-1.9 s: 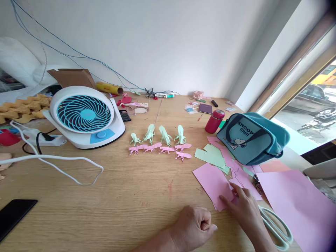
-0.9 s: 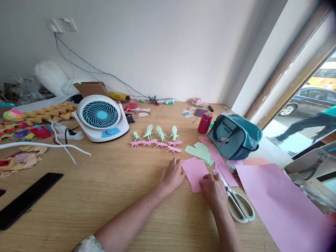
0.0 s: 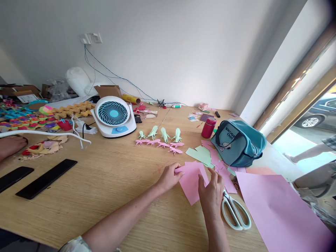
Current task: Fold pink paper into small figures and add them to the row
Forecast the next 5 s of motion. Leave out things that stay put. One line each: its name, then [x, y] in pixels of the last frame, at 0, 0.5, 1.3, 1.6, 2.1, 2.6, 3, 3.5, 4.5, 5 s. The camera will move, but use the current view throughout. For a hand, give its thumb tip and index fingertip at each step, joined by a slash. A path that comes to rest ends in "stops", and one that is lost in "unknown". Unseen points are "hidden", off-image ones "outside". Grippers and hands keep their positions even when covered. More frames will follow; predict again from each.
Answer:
small pink paper sheet: [192, 181] [172, 177] [163, 174] [164, 174] [165, 172] [162, 171] [161, 172] [169, 171] [163, 175] [166, 171]
left hand: [183, 173]/[182, 173] [160, 169]/[159, 172] [156, 168]/[159, 170] [156, 168]/[158, 172] [156, 169]/[157, 171] [154, 166]/[155, 168] [155, 166]/[155, 169] [157, 169]/[152, 177] [150, 165]/[155, 160] [153, 167]/[154, 159]
right hand: [202, 175]/[207, 168] [179, 178]/[181, 175] [166, 182]/[173, 191] [168, 181]/[174, 193] [171, 176]/[176, 186] [174, 174]/[176, 182] [174, 174]/[175, 180] [185, 168]/[187, 164] [178, 172]/[177, 169] [183, 170]/[183, 166]

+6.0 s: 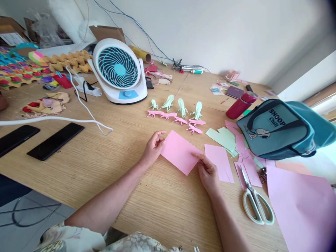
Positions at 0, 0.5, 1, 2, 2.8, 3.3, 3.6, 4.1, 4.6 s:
small pink paper sheet: [181, 152] [177, 152] [179, 154] [171, 168] [171, 169] [175, 167] stops
left hand: [166, 141]/[166, 133] [163, 139]/[164, 134] [163, 143]/[168, 136] [172, 153]/[169, 155] [172, 153]/[175, 156] [174, 156]/[179, 156] [181, 163]/[177, 165] [179, 165]/[177, 170] [177, 160]/[174, 164]
right hand: [199, 162]/[192, 155] [191, 165]/[183, 159] [190, 166]/[184, 161] [191, 171]/[182, 169] [183, 173]/[183, 171] [185, 170]/[185, 170] [187, 169]/[186, 168] [185, 170]/[189, 172] [191, 166]/[193, 168]

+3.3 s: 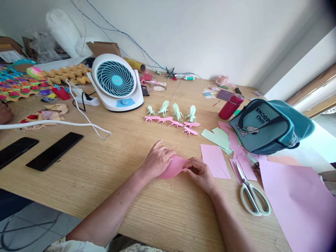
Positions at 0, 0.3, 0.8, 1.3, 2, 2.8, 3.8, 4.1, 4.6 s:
small pink paper sheet: [174, 167] [175, 167] [177, 169] [175, 169] [180, 170] [183, 168] [190, 162] [196, 159] [196, 160]
left hand: [172, 157]/[177, 157] [178, 162]/[175, 165] [177, 165]/[175, 169] [175, 161]/[173, 164] [178, 162]/[178, 166] [179, 165]/[179, 168] [191, 164]/[188, 165] [193, 160]/[192, 163] [194, 161]/[191, 165]
right hand: [184, 169]/[183, 170] [185, 168]/[184, 168] [184, 170]/[187, 171] [189, 165]/[190, 167] [192, 162]/[189, 158] [195, 160]/[191, 158] [193, 162]/[191, 160] [196, 161]/[194, 158] [198, 160]/[197, 159]

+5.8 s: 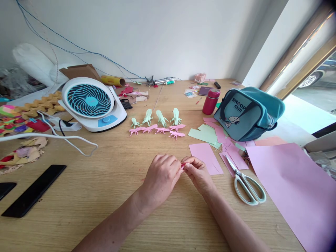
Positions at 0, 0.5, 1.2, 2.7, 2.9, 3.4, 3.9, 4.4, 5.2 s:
small pink paper sheet: [183, 166] [183, 166] [183, 166] [175, 168] [174, 168] [171, 171] [170, 173] [170, 175] [163, 180]
left hand: [181, 167]/[179, 171] [181, 167]/[179, 172] [180, 167]/[178, 173] [177, 166]/[174, 170] [176, 166]/[171, 170] [176, 167]/[168, 171] [176, 167]/[171, 169] [175, 168]/[171, 171] [169, 166]/[169, 172]
right hand: [185, 165]/[184, 166] [185, 165]/[185, 166] [185, 166]/[185, 167] [179, 167]/[182, 169] [180, 166]/[182, 168] [177, 167]/[179, 168] [176, 169]/[178, 168] [176, 170]/[179, 172] [178, 168]/[176, 170]

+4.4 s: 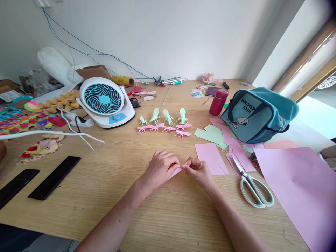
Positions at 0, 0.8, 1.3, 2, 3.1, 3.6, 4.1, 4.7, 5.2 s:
small pink paper sheet: [176, 172] [169, 175] [170, 181] [166, 184] [166, 185] [166, 184] [166, 184] [165, 185] [176, 188]
left hand: [181, 165]/[177, 168] [175, 163]/[175, 168] [180, 166]/[178, 170] [178, 166]/[178, 172] [180, 170]/[179, 175] [181, 170]/[178, 174] [181, 171]/[177, 174] [181, 172]/[177, 175] [183, 174]/[178, 174]
right hand: [181, 167]/[184, 169] [183, 165]/[181, 167] [181, 165]/[183, 169] [182, 167]/[181, 167] [182, 170]/[182, 169] [182, 170]/[183, 171] [182, 170]/[183, 172] [180, 172]/[182, 173] [193, 178]/[196, 184]

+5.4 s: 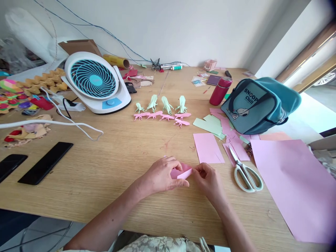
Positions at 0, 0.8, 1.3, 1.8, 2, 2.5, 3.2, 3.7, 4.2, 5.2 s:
small pink paper sheet: [182, 172] [181, 170] [182, 170] [180, 170] [180, 171] [179, 171] [178, 172] [176, 166] [173, 166] [173, 168]
left hand: [189, 185]/[183, 174] [177, 165]/[175, 169] [177, 165]/[174, 168] [176, 165]/[173, 168] [176, 166]/[174, 170] [176, 165]/[174, 169] [177, 164]/[173, 169] [177, 175]/[181, 173] [181, 188]/[183, 172] [185, 198]/[186, 173]
right hand: [194, 170]/[194, 174] [196, 171]/[197, 177] [197, 170]/[197, 171] [198, 183]/[186, 171] [195, 181]/[186, 169] [192, 180]/[184, 167] [190, 178]/[182, 167] [189, 177]/[183, 166] [188, 176]/[182, 166] [195, 169]/[188, 166]

